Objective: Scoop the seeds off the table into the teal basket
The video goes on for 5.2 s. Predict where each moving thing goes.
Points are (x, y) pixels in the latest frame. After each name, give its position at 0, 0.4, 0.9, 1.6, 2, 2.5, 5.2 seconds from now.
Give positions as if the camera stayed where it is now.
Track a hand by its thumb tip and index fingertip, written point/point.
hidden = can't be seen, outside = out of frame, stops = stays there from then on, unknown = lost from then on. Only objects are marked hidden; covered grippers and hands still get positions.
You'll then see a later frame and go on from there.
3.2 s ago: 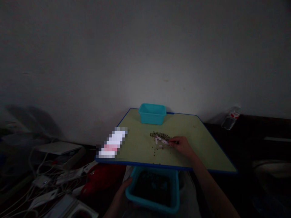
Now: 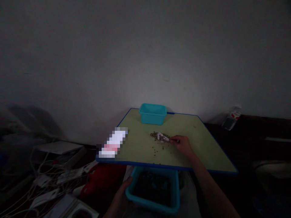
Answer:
teal plastic basket with dark contents: (153, 190) (153, 190) (153, 190) (154, 189) (153, 189) (152, 189) (148, 185)
small clear scoop with red handle: (165, 138) (166, 139) (164, 138) (166, 137) (169, 137) (178, 143) (168, 142)
left hand: (132, 176)/(137, 179) (131, 176)/(137, 178) (132, 177)/(138, 179) (131, 176)/(136, 179) (130, 177)/(136, 180) (132, 178)/(137, 181) (126, 175)/(130, 178)
right hand: (171, 141)/(168, 140) (173, 141)/(170, 141) (171, 140)/(167, 140) (172, 139)/(169, 140) (175, 139)/(172, 139) (186, 146)/(183, 146) (174, 147)/(171, 146)

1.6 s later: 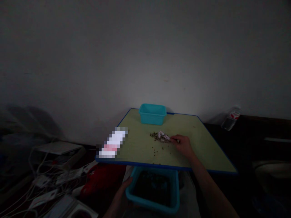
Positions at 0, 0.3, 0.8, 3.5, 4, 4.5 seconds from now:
teal plastic basket with dark contents: (153, 190) (153, 190) (152, 189) (148, 186) stops
small clear scoop with red handle: (165, 137) (168, 138) (178, 143) (168, 143) (159, 148) (156, 156)
left hand: (131, 177)/(136, 179) (130, 177)/(136, 180) (132, 179)/(137, 182) (126, 175)/(130, 178) (126, 175)/(132, 177) (127, 176)/(133, 178)
right hand: (172, 139)/(169, 140) (174, 139)/(171, 140) (186, 146)/(182, 146) (174, 148)/(171, 147) (166, 151)/(162, 151) (164, 160)/(160, 161)

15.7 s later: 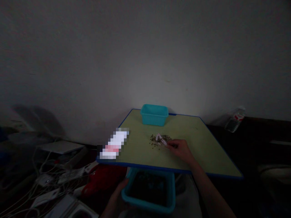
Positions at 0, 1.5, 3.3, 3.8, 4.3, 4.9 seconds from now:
small clear scoop with red handle: (162, 140) (167, 141) (165, 141) (162, 141) (159, 140) (156, 143)
right hand: (168, 146)/(165, 145) (172, 145)/(169, 144) (171, 146)/(168, 145) (168, 146)/(165, 144) (165, 144)/(162, 145) (161, 146)/(158, 148)

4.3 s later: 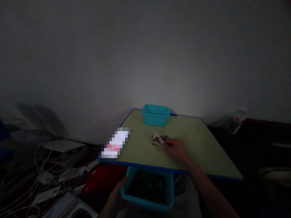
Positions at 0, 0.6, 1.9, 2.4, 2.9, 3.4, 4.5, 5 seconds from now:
teal plastic basket with dark contents: (148, 188) (147, 187) hidden (147, 188) (141, 187) (141, 188) (147, 189) (146, 189)
small clear scoop with red handle: (160, 140) (157, 144) (160, 156) (160, 148) (149, 148) (147, 158) (160, 132) (158, 134)
right hand: (166, 145)/(163, 145) (162, 147)/(158, 148) (167, 161)/(164, 160) (166, 154)/(163, 153) (157, 153)/(153, 152) (154, 163)/(151, 164) (166, 136)/(163, 135) (164, 138)/(160, 137)

